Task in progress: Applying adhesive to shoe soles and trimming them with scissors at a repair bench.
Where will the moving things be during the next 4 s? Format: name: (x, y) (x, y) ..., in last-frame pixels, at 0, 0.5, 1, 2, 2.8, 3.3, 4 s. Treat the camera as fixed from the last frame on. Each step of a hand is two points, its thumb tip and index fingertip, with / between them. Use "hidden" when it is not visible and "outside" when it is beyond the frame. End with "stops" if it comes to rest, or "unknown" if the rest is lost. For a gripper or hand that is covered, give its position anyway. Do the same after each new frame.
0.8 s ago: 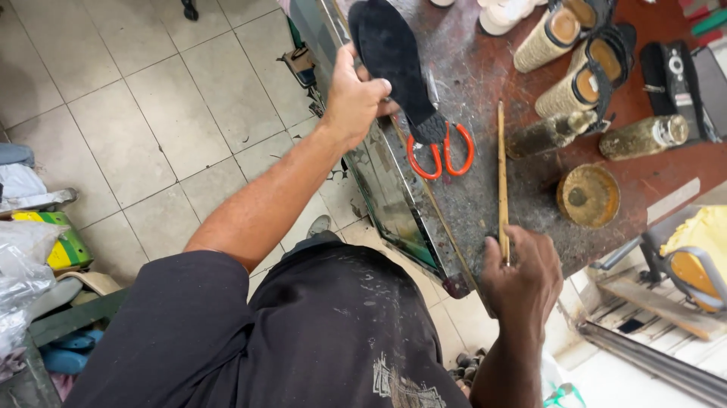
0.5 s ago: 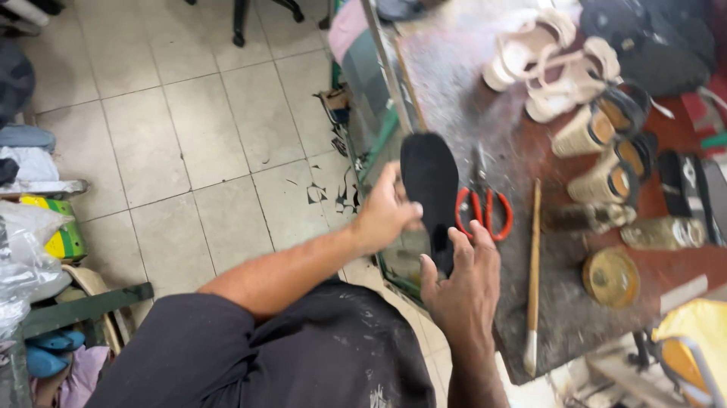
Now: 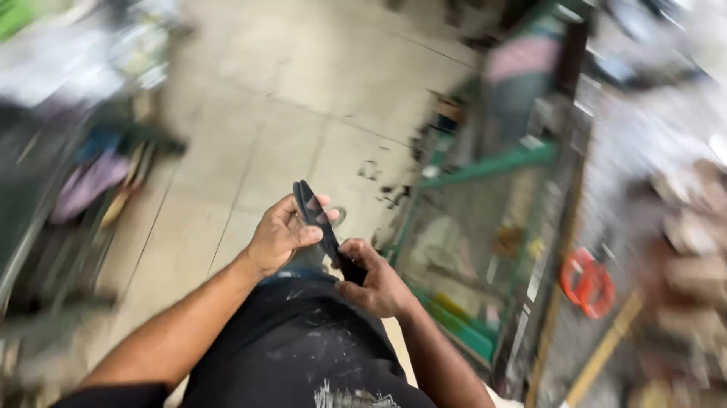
black shoe sole: (325, 230) (132, 268) (77, 189) (4, 203) (4, 203) hidden hidden
left hand: (326, 230)/(325, 203) (88, 343)/(79, 338) outside outside (98, 395)/(95, 378) (137, 398)/(109, 334) (126, 395)/(115, 331)
right hand: (338, 281)/(338, 248) (130, 295)/(129, 282) (75, 195)/(79, 191) (137, 364)/(156, 340) (260, 401)/(273, 391) outside/(284, 402) (275, 398)/(285, 387)

